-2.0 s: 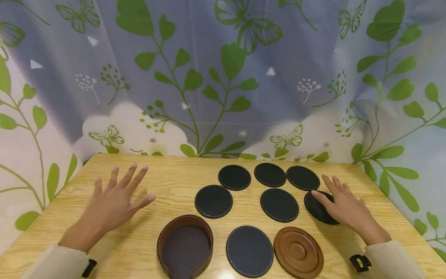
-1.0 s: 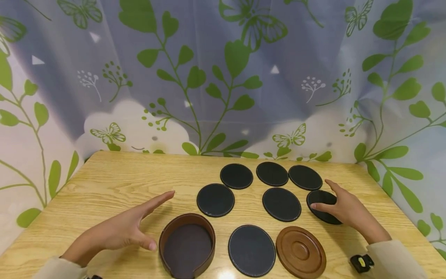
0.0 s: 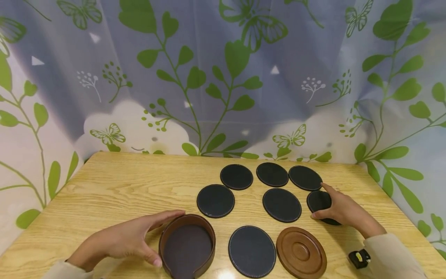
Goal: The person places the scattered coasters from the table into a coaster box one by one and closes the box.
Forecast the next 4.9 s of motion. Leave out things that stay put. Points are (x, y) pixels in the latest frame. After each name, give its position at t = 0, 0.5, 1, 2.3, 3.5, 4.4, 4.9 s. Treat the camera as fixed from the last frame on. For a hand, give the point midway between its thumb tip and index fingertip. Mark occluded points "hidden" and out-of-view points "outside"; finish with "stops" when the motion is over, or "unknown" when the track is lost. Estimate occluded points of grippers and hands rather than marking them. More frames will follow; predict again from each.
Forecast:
round black leather coaster: (325, 208) (325, 208) (325, 208) (301, 203) (221, 231) (185, 244) (184, 244)
right hand: (312, 195) (312, 195) (310, 198) (286, 197) (210, 228) (174, 244) (172, 244)

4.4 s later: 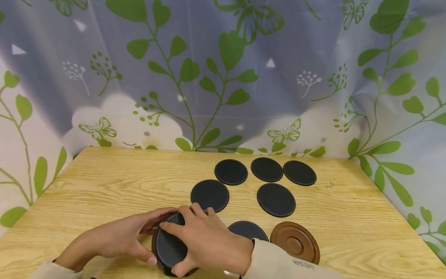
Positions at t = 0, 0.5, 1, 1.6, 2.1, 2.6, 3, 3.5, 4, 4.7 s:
round black leather coaster: (247, 233) (247, 233) (247, 233) (247, 233) (247, 233) (247, 233) (247, 233) (247, 233) (245, 245) (241, 243)
right hand: (167, 241) (165, 242) (166, 243) (168, 242) (175, 242) (204, 237) (224, 242) (230, 246) stops

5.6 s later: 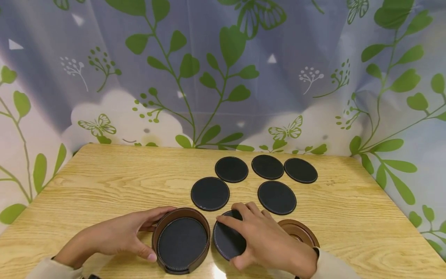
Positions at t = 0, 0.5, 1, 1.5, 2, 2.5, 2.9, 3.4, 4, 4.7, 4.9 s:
round black leather coaster: (236, 236) (215, 236) (190, 235) (179, 238) (176, 238) (177, 238) (178, 238) (178, 239) (180, 241) stops
right hand: (225, 233) (204, 233) (179, 233) (169, 236) (166, 238) (165, 239) (166, 239) (168, 239) (170, 238) (199, 214) (213, 204)

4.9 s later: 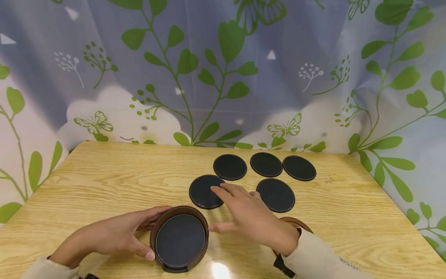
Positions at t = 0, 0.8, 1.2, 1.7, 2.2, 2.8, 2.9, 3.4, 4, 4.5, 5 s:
round black leather coaster: (300, 168) (300, 168) (300, 168) (300, 168) (300, 168) (299, 167) (299, 167) (299, 168) (299, 168) (296, 168) (282, 168)
right hand: (212, 203) (260, 177) (271, 170) (282, 166) (282, 165) (283, 164) (283, 164) (283, 165) (284, 165) (281, 166) (267, 167)

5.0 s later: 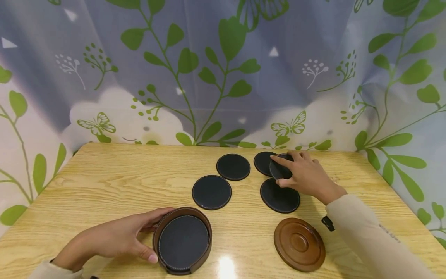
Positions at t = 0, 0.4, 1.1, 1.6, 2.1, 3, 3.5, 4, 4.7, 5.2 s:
round black leather coaster: (286, 168) (273, 173) (247, 193) (225, 210) (198, 227) (179, 237) (178, 238) (180, 239) stops
right hand: (271, 167) (259, 172) (234, 193) (213, 212) (186, 229) (166, 242) (166, 243) (168, 240) (171, 237) (198, 222)

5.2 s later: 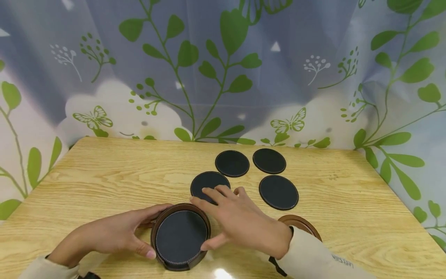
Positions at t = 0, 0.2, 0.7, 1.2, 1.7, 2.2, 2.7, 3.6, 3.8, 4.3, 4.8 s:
round black leather coaster: (279, 192) (279, 192) (279, 192) (279, 192) (279, 192) (279, 192) (277, 191) (277, 192) (275, 192) (267, 191) (255, 196)
right hand: (196, 219) (212, 209) (245, 194) (263, 189) (266, 188) (266, 186) (265, 188) (263, 188) (262, 188) (254, 191) (244, 196)

